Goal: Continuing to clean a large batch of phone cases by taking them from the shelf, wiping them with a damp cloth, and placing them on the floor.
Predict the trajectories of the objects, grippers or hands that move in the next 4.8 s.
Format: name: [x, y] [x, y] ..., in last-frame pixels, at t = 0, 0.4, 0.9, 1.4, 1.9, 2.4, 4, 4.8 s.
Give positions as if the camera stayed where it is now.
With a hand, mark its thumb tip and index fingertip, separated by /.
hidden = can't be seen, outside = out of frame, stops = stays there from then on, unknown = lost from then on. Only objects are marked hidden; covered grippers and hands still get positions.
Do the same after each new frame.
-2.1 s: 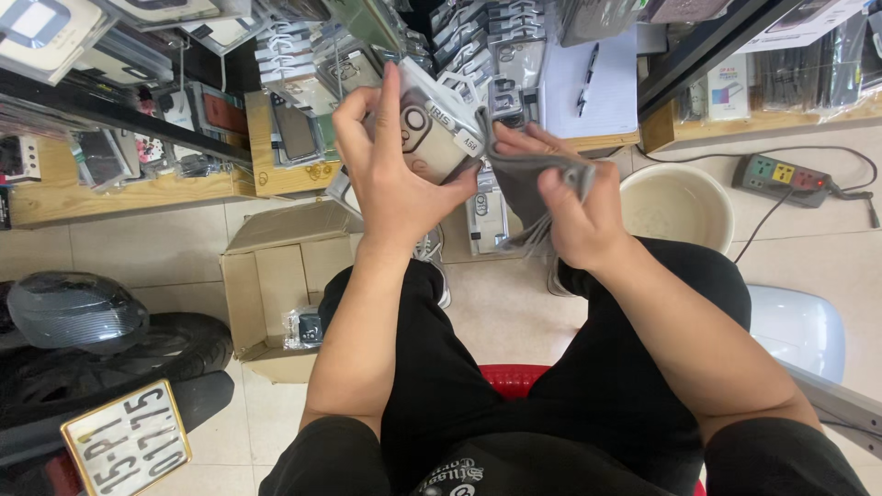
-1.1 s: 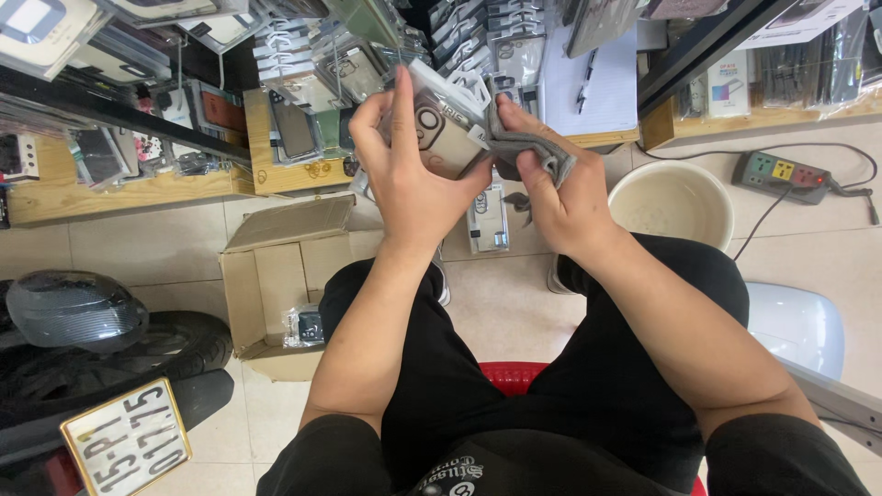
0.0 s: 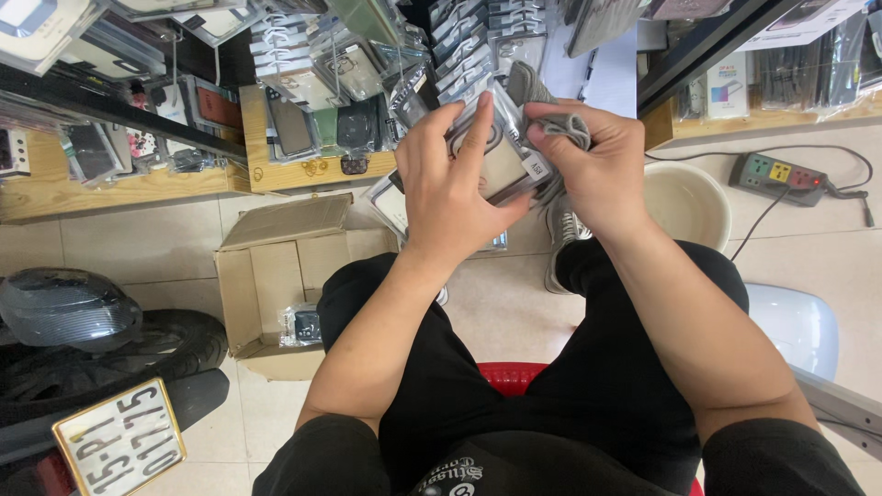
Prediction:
IRIS phone case package: [469, 165] [458, 170] [441, 176] [444, 167] [408, 127] [375, 152] [475, 192] [438, 173]
grey cleaning cloth: [549, 131] [564, 122] [551, 138] [540, 127] [531, 147] [485, 116] [455, 49] [455, 49]
white plastic hanger tab: hidden hidden hidden hidden [436, 64] [337, 56] [469, 83] [420, 63]
left hand: [529, 183]/[489, 105] [524, 202]/[506, 113] [512, 207]/[503, 114] [507, 206]/[491, 114] [460, 143]/[387, 66] [352, 103]/[333, 74] [405, 169]/[512, 120] [365, 152]/[470, 98]
right hand: [533, 134]/[528, 115] [538, 120]/[555, 108] [525, 142]/[535, 97] [515, 130]/[528, 107] [537, 112]/[547, 111] [514, 77]/[492, 84] unknown

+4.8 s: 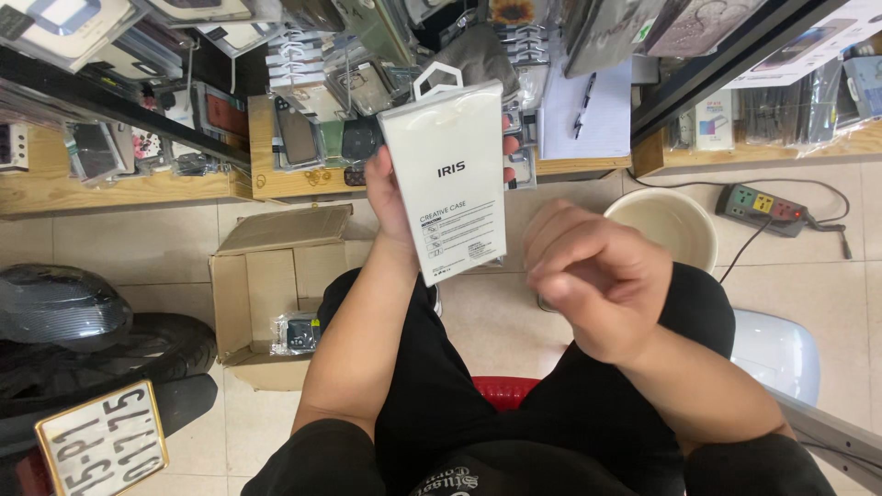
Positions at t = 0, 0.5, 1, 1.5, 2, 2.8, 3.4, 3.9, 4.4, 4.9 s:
IRIS phone case package: [449, 182] [442, 178] [456, 184] [499, 208] [496, 220] [480, 234] [497, 237] [513, 223] [525, 200] [511, 186]
white plastic hanger tab: [438, 80] [430, 78] [453, 87] [519, 112] [527, 121] [525, 140] [535, 141] [541, 140] [551, 144] [554, 156]
left hand: [383, 158]/[482, 114] [385, 132]/[446, 102] [401, 150]/[466, 124] [460, 159]/[530, 145] [469, 151]/[541, 155] [469, 146]/[544, 169] [491, 165]/[555, 150] [521, 212]/[529, 127] [556, 233]/[538, 136] [516, 222]/[504, 119]
right hand: [538, 290]/[533, 286] [504, 338]/[510, 345] [473, 347]/[504, 349] [604, 126]/[602, 141] [538, 168]/[548, 141] [538, 173]/[538, 166] [581, 147]/[578, 153] [561, 153]/[566, 148] [556, 177]/[560, 123] [574, 192]/[593, 119]

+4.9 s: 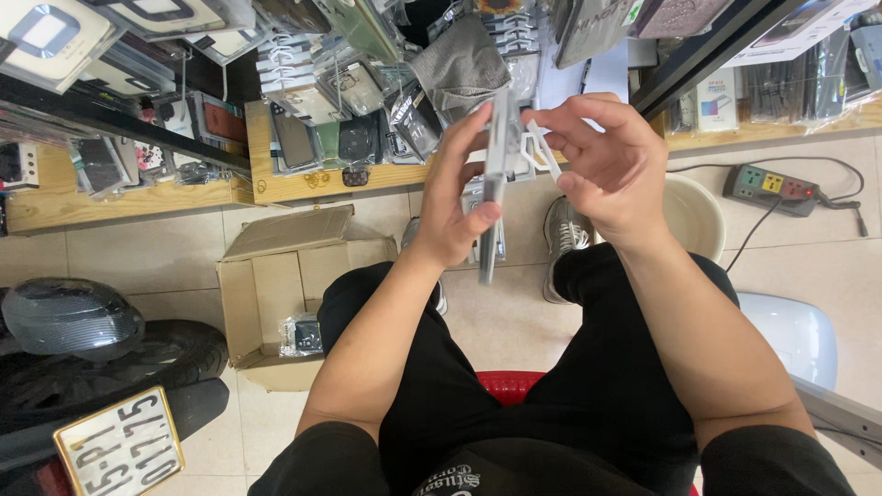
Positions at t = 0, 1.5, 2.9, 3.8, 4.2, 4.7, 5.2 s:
IRIS phone case package: [495, 182] [361, 96] stops
grey cleaning cloth: [459, 65] [459, 65] [461, 70] [511, 160] [501, 169] [542, 140] [494, 180]
white plastic hanger tab: [539, 149] [557, 134] [365, 96] [458, 131] [451, 136] [488, 146] [451, 143]
left hand: [500, 219]/[486, 114] [343, 119]/[344, 122] [357, 114]/[358, 112] [447, 134]/[451, 130] [443, 140]/[448, 137] [484, 156]/[475, 149] [457, 149]/[459, 143]
right hand: [560, 184]/[576, 109] [595, 147]/[572, 101] [492, 81]/[486, 109] [543, 142]/[525, 115] [527, 168]/[524, 160] [582, 125]/[580, 126] [508, 196]/[492, 161]

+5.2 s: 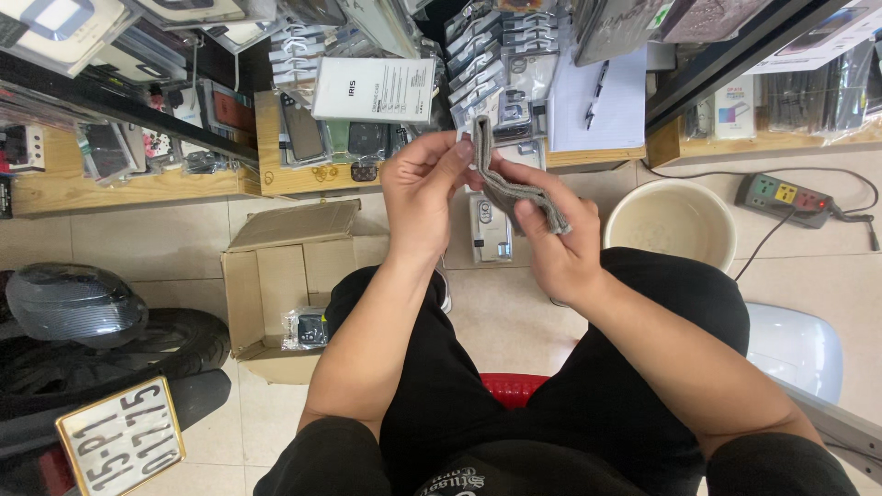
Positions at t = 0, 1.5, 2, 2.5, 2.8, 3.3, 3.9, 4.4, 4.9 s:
grey cleaning cloth: [513, 186] [509, 192] [498, 199] [527, 166] [524, 162] [497, 204] [522, 178] [523, 178] [533, 170]
white plastic hanger tab: [469, 145] [486, 148] [473, 141] [494, 137] [508, 144] [486, 143] [506, 143] [492, 138] [483, 162]
left hand: [474, 151]/[476, 145] [491, 161]/[494, 161] [470, 151]/[477, 153] [485, 154]/[484, 147] [495, 161]/[501, 161] [479, 148]/[476, 145] [506, 160]/[494, 128] [502, 161]/[467, 116] [499, 202]/[485, 152]
right hand: [527, 202]/[512, 166] [543, 192]/[517, 150] [518, 191]/[492, 170] [577, 136]/[527, 136] [570, 143]/[531, 147] [513, 171]/[488, 185] [531, 160]/[532, 138] [535, 160]/[531, 144] [567, 141]/[553, 133]

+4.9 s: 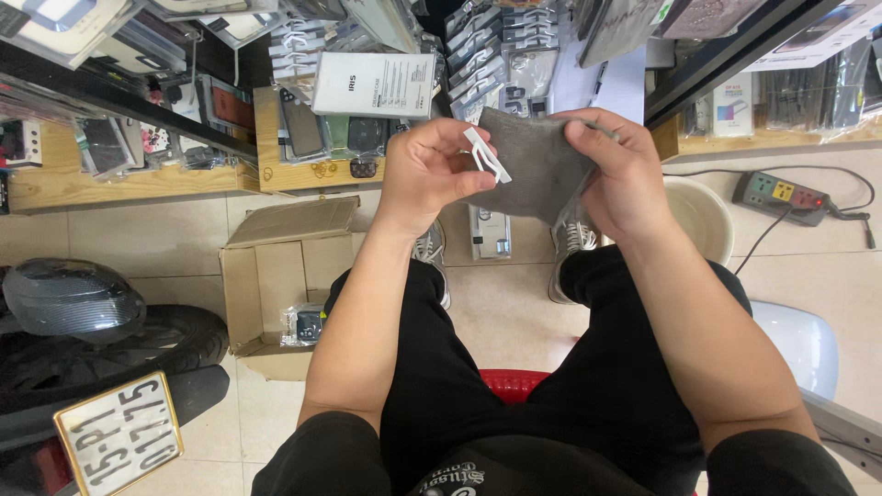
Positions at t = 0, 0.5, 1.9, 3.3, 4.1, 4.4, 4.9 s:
grey cleaning cloth: [535, 165] [554, 185] [534, 191] [550, 190] [554, 197] [555, 202] [555, 194]
white plastic hanger tab: [485, 156] [489, 153] [524, 161] [530, 156] [527, 161] [529, 168] [538, 173]
left hand: [500, 196]/[487, 146] [508, 188]/[501, 140] [535, 190]/[521, 144] [542, 197]/[531, 156] [535, 200]/[521, 155] [541, 198]/[529, 153] [551, 203]/[539, 163]
right hand: [569, 136]/[554, 128] [556, 150]/[551, 153] [536, 162]/[533, 175] [554, 154]/[555, 164] [543, 174]/[543, 181] [538, 172]/[538, 184] [553, 150]/[548, 156]

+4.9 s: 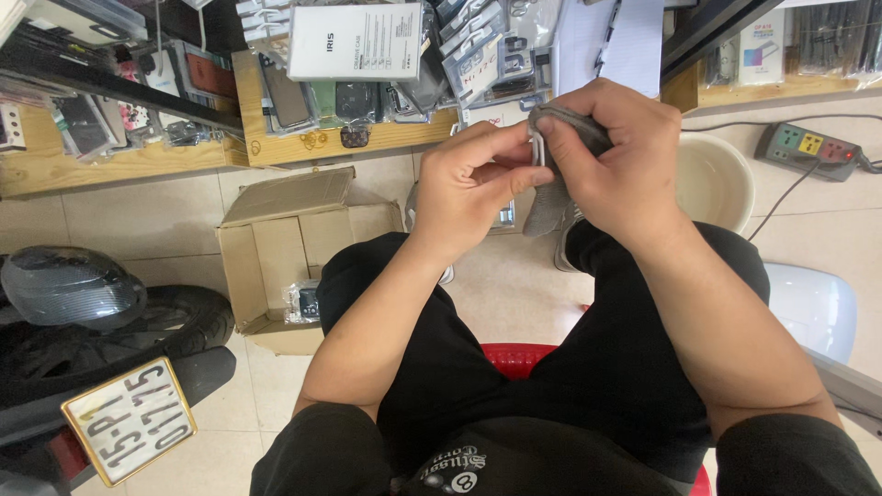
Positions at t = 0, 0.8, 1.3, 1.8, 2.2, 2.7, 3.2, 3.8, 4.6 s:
grey cleaning cloth: [555, 168] [540, 170] [543, 172] [540, 186] [552, 178] [543, 192] [550, 175] [537, 189] [542, 191]
white plastic hanger tab: [536, 145] [493, 114] [501, 139] [499, 138] [509, 142] [500, 133] [503, 133] [504, 134] [487, 115]
left hand: [551, 179]/[537, 132] [518, 146]/[486, 109] [526, 169]/[485, 138] [519, 169]/[478, 140] [529, 171]/[488, 147] [507, 156]/[471, 140] [519, 158]/[482, 142] [516, 159]/[476, 153] [510, 137]/[483, 118]
right hand: [552, 115]/[547, 123] [530, 139]/[533, 134] [545, 132]/[544, 138] [540, 143]/[544, 141] [558, 131]/[554, 148] [527, 145]/[533, 135] [543, 123]/[544, 124] [527, 133]/[535, 124] [524, 144]/[519, 145]

